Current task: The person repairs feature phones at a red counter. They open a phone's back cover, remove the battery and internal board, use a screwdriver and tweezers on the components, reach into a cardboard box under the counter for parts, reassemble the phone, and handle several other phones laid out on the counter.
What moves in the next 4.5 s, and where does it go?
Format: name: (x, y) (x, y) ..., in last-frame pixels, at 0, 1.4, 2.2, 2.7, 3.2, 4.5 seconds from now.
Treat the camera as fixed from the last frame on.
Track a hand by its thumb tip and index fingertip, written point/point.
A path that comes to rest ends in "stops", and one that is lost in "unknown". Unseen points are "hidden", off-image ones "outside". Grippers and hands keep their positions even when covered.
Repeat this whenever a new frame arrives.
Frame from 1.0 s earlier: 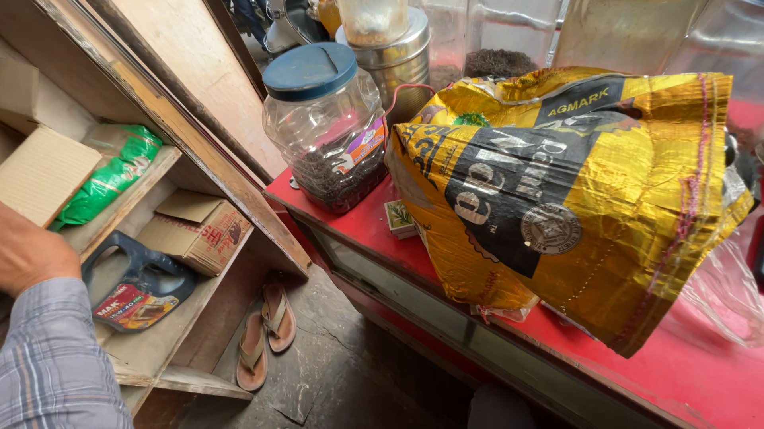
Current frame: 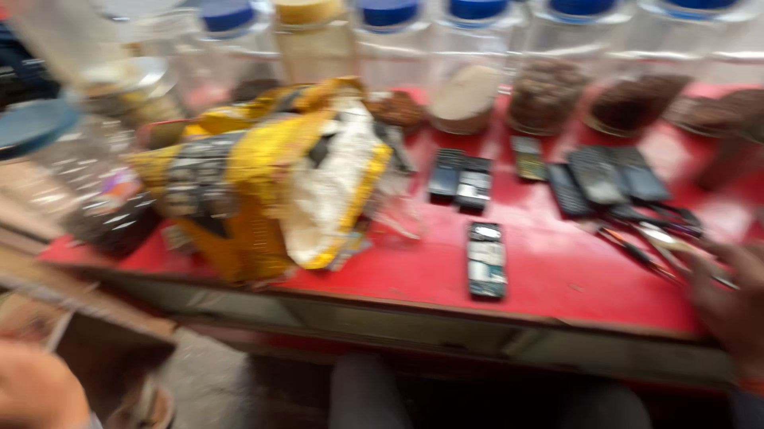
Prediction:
orange and black screwdriver: (633, 251) (619, 250) (610, 250) (696, 260) (589, 258) (557, 275)
left hand: (68, 293)/(34, 286) (490, 275)/(412, 231) (490, 279)/(465, 249) (497, 277)/(469, 242) (499, 293)/(486, 245) (501, 291)/(488, 244)

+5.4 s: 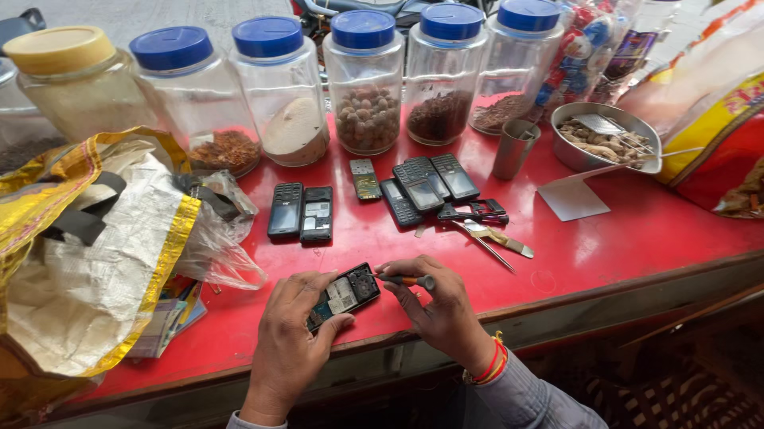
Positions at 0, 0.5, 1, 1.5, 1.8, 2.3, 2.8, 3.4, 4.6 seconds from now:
orange and black screwdriver: (403, 280) (433, 262) (493, 237) (505, 240) (492, 255) (446, 241) (476, 241) (475, 247) (485, 240)
left hand: (351, 316)/(333, 270) (362, 312)/(328, 262) (52, 103)/outside (352, 318)/(327, 284) (349, 320)/(326, 289) (352, 318)/(326, 289) (351, 320)/(326, 290) (353, 321)/(326, 288) (350, 325)/(329, 283)
right hand: (391, 285)/(389, 271) (416, 265)/(419, 254) (483, 240)/(493, 235) (489, 241)/(493, 232) (476, 253)/(482, 244) (438, 245)/(438, 232) (464, 242)/(469, 231) (466, 250)/(466, 240) (476, 241)/(481, 234)

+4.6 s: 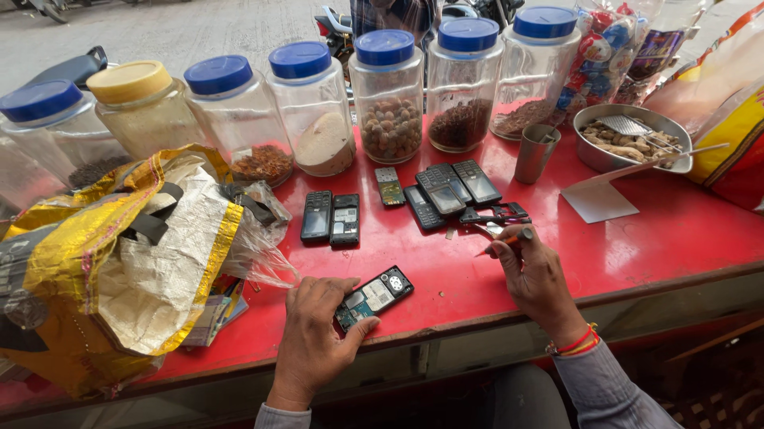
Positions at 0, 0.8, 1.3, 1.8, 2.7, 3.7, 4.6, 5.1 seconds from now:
orange and black screwdriver: (506, 241) (443, 266) (441, 270) (440, 272) (446, 269) (395, 287) (511, 243) (513, 245)
left hand: (375, 321)/(355, 282) (375, 323)/(359, 283) (375, 322)/(361, 289) (376, 323)/(362, 288) (377, 326)/(360, 284) (362, 331)/(343, 252) (365, 328)/(346, 254) (375, 318)/(351, 289)
right hand: (497, 242)/(502, 235) (435, 271)/(435, 264) (435, 277)/(435, 271) (434, 278)/(431, 268) (438, 275)/(435, 269) (391, 295)/(384, 288) (509, 236)/(509, 237) (511, 238)/(509, 240)

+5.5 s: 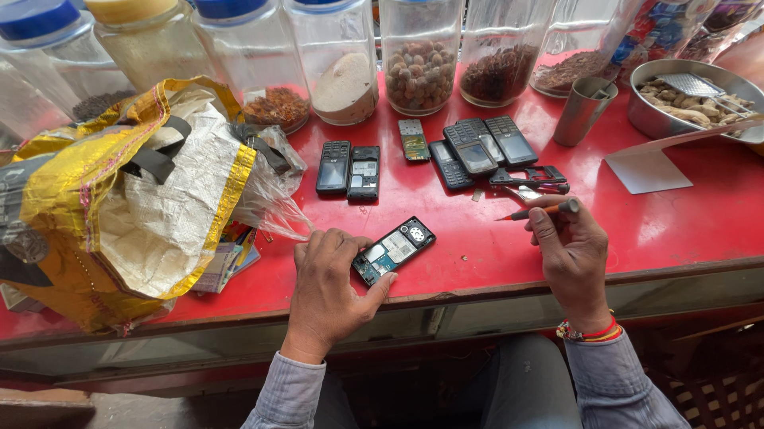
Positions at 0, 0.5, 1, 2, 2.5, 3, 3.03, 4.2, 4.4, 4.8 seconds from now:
orange and black screwdriver: (537, 211) (534, 209) (535, 210) (542, 209) (474, 231) (457, 244) (457, 244) (459, 246) (474, 236) (518, 223)
left hand: (391, 278)/(369, 247) (385, 275)/(371, 251) (382, 274)/(366, 231) (389, 280)/(369, 227) (395, 291)/(366, 217) (399, 298)/(374, 231) (399, 298)/(375, 235) (382, 289)/(385, 277) (382, 289)/(383, 279) (385, 295)/(375, 282)
right hand: (534, 212)/(531, 206) (535, 211)/(527, 201) (533, 212)/(528, 201) (544, 204)/(538, 204) (470, 235)/(472, 225) (448, 252)/(447, 239) (449, 252)/(447, 238) (453, 252)/(449, 240) (467, 239)/(466, 229) (529, 235)/(526, 222)

